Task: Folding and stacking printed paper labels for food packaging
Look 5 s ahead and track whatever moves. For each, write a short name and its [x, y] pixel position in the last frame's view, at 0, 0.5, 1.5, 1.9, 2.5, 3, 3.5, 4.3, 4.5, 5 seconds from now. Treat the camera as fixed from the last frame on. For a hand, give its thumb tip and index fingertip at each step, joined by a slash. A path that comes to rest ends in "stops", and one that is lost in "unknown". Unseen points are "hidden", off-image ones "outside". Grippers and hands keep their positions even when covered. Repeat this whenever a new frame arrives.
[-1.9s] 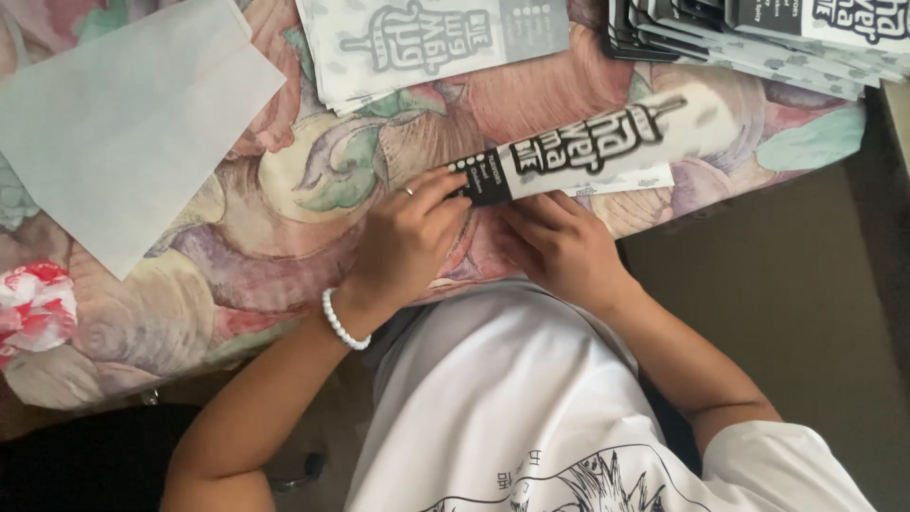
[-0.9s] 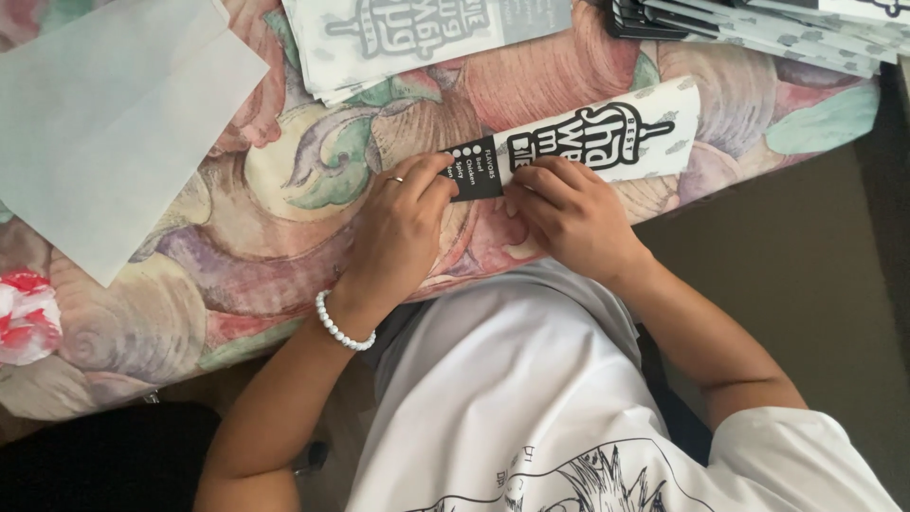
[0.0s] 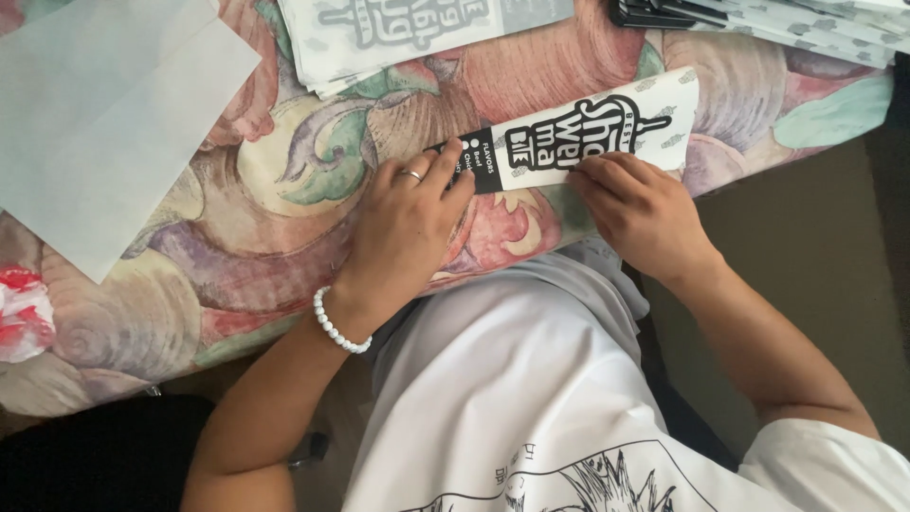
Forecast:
left hand: [458, 197]/[468, 179] [467, 195]/[467, 179] [469, 199]/[467, 187] [459, 206]/[496, 180] [471, 207]/[515, 186] [507, 190]/[514, 185] [512, 186]/[521, 184] [510, 217]/[566, 173] [508, 216]/[566, 173] [518, 228]/[556, 172]
right hand: [583, 188]/[578, 184] [620, 180]/[614, 175] [506, 156]/[495, 138] [672, 94]/[652, 78] [595, 189]/[582, 174] [650, 185]/[632, 174] [555, 139]/[553, 117] [646, 197]/[619, 178] [657, 200]/[620, 181] [622, 174]/[587, 124]

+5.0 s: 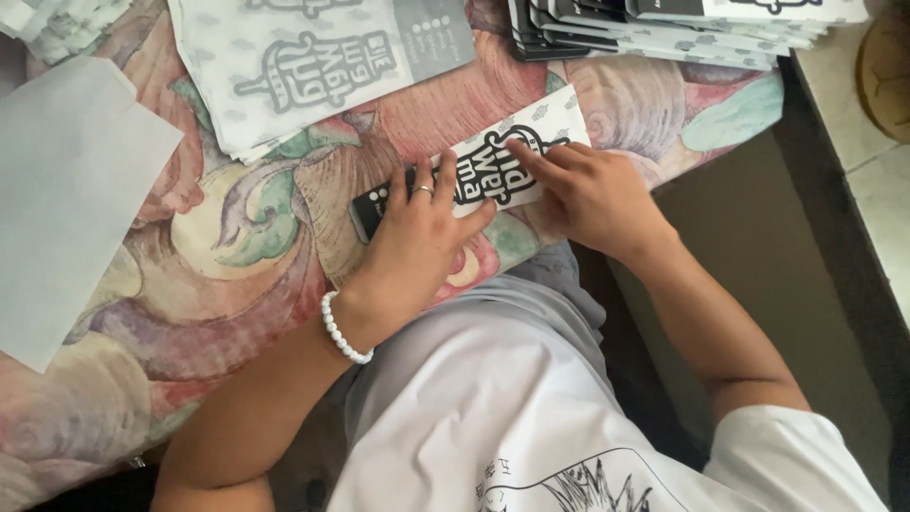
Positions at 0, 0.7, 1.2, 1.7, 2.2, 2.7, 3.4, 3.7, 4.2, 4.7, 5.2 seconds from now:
folded black-and-white shawarma wrapper: [479, 171] [487, 172] [612, 113] outside outside stops
open printed shawarma wrapper sheet: [321, 40] [321, 40] [321, 40] [321, 40] [321, 40] [318, 22] [326, 25] [324, 25] [323, 28] [325, 31] [512, 83]
left hand: [460, 256]/[486, 199] [431, 180]/[434, 135] [447, 127]/[434, 131] [309, 140]/[298, 106] [170, 76]/[142, 59] [235, 96]/[211, 106] [248, 127]/[260, 140] [259, 119]/[249, 109] [248, 109]/[214, 79] [269, 137]/[249, 95] [313, 386]/[315, 378]
right hand: [549, 193]/[507, 152] [597, 112]/[600, 75] [756, 30]/[758, 60] outside [296, 105]/[282, 89] [290, 120]/[279, 62] [291, 93]/[288, 77] [289, 114]/[281, 85] [295, 120]/[285, 74] [351, 5]/[357, 26] [592, 103]/[586, 124]

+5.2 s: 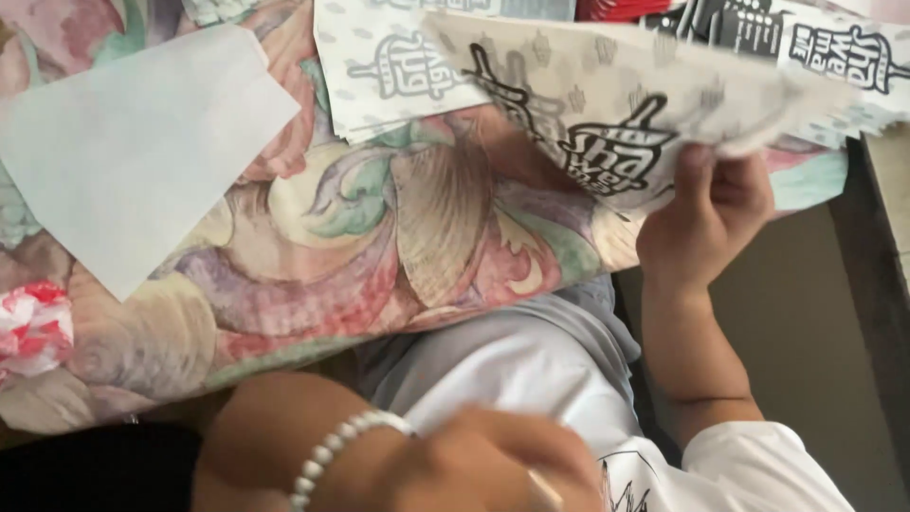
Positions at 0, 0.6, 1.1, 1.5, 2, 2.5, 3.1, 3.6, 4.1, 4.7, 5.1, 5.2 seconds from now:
open printed shawarma wrapper sheet: [611, 114] [628, 110] [536, 155] [561, 140] [571, 140] [573, 133] [571, 123] [564, 115] [569, 122] [565, 117] [566, 131] [573, 116]
left hand: [488, 330]/[469, 330] [492, 250]/[487, 261] [474, 141]/[469, 129] [495, 138]/[486, 84] [495, 144]/[467, 101] [490, 127]/[473, 106] [483, 125]/[474, 105] [474, 121]/[462, 113] [464, 123]/[460, 122] [461, 117]/[458, 101] [464, 123]/[462, 108] [465, 123]/[466, 114]
right hand: [703, 141]/[689, 160] [724, 181]/[718, 203] [532, 243]/[577, 200] [674, 152]/[721, 89] [676, 163]/[743, 99] [672, 158]/[746, 101] [663, 164]/[736, 109] [652, 168]/[724, 109] [660, 164]/[721, 111] [657, 163]/[704, 114] [661, 160]/[702, 110] [664, 160]/[709, 110]

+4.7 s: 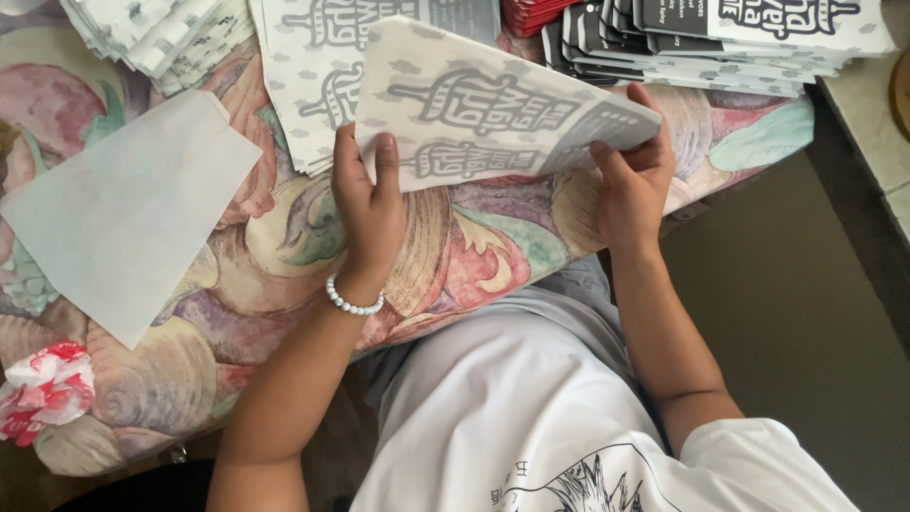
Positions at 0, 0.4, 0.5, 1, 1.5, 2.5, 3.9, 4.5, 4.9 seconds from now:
open printed shawarma wrapper sheet: [498, 118] [501, 130] [506, 115] [511, 120] [507, 116] [507, 242] [495, 236] stops
left hand: [382, 137]/[382, 122] [387, 141]/[389, 128] [388, 141]/[393, 132] [399, 140]/[394, 127] [403, 148]/[401, 134] [394, 173]/[382, 145] [397, 165]/[399, 169] [407, 174]/[409, 180] [403, 179]/[398, 190]
right hand: [596, 145]/[633, 90] [600, 142]/[631, 86] [603, 141]/[637, 86] [589, 145]/[624, 98] [616, 93]/[662, 41] [484, 165]/[478, 162] [497, 156]/[484, 159] [492, 164]/[470, 170] [487, 167]/[462, 176]

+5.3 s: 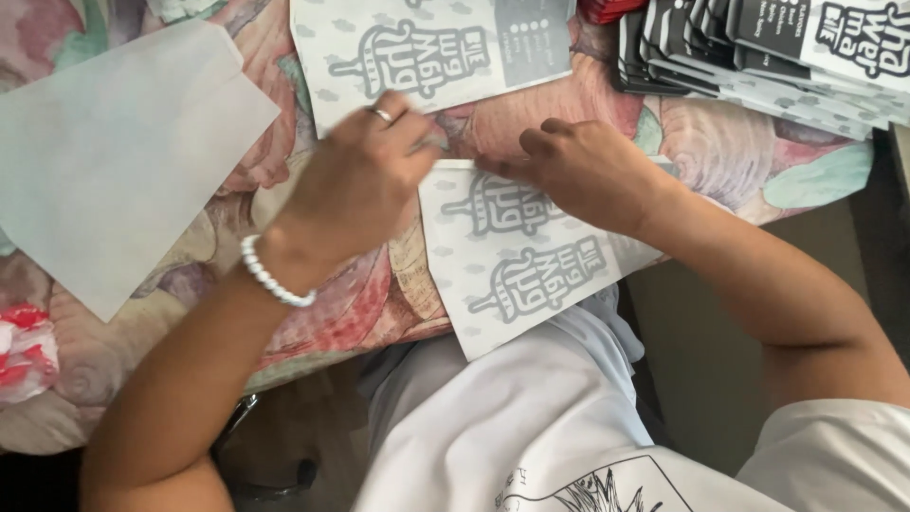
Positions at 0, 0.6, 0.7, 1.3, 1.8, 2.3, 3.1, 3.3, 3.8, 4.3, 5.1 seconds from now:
open printed shawarma wrapper sheet: [533, 245] [550, 238] [548, 237] [548, 236] [546, 239] [546, 240] [550, 240] [551, 240] [552, 238] [545, 237] [542, 238]
left hand: [411, 159]/[433, 154] [472, 202]/[480, 150] [473, 201]/[482, 150] [475, 203]/[488, 153] [472, 201]/[510, 150] [466, 191]/[518, 164] [483, 200]/[530, 163] [487, 201]/[529, 161] [501, 199]/[548, 163] [483, 190]/[506, 161] [511, 213]/[510, 159]
right hand: [550, 166]/[487, 161] [629, 146]/[594, 141] [639, 145]/[607, 141] [657, 154]/[620, 143] [649, 167]/[606, 162] [652, 168]/[583, 156] [635, 172]/[635, 175] [632, 171]/[653, 185] [608, 180]/[605, 186] [620, 195]/[609, 180] [584, 184]/[580, 181]

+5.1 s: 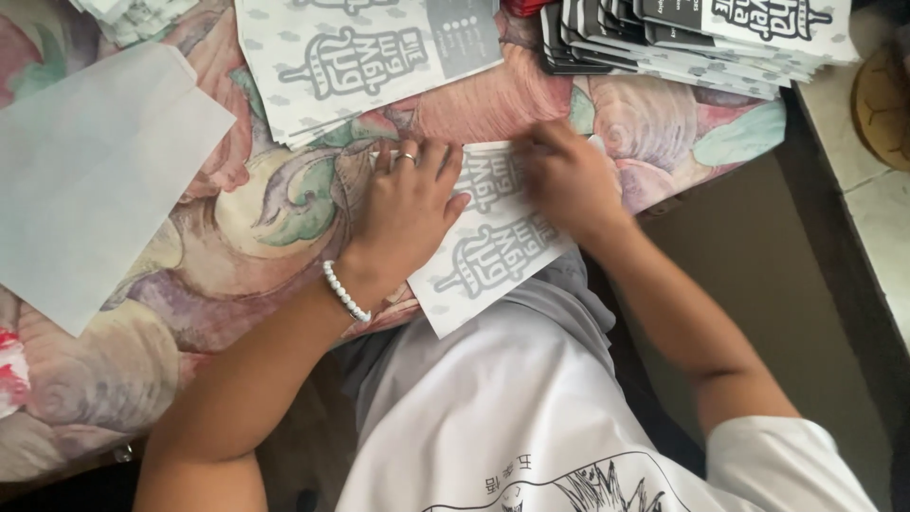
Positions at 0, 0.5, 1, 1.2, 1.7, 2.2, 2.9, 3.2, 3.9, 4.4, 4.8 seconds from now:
open printed shawarma wrapper sheet: [498, 219] [500, 216] [499, 216] [540, 186] [595, 119] [587, 189] [542, 179] [541, 158] [514, 177] [519, 188] [550, 223]
left hand: [464, 197]/[457, 147] [479, 196]/[467, 148] [500, 180]/[489, 148] [520, 154]/[517, 142] [495, 137]/[502, 117] [520, 174]/[526, 164] [547, 214]/[551, 211] [540, 210]/[543, 205] [398, 161]/[445, 128] [465, 185]/[461, 168] [454, 198]/[482, 175]
right hand: [530, 166]/[527, 164] [590, 165]/[569, 148] [627, 126]/[608, 116] [687, 102]/[684, 58] [645, 169]/[663, 65] [597, 160]/[593, 115] [625, 104]/[626, 98] [639, 103]/[641, 90] [594, 147]/[607, 132] [609, 165]/[617, 156] [655, 197]/[654, 191]

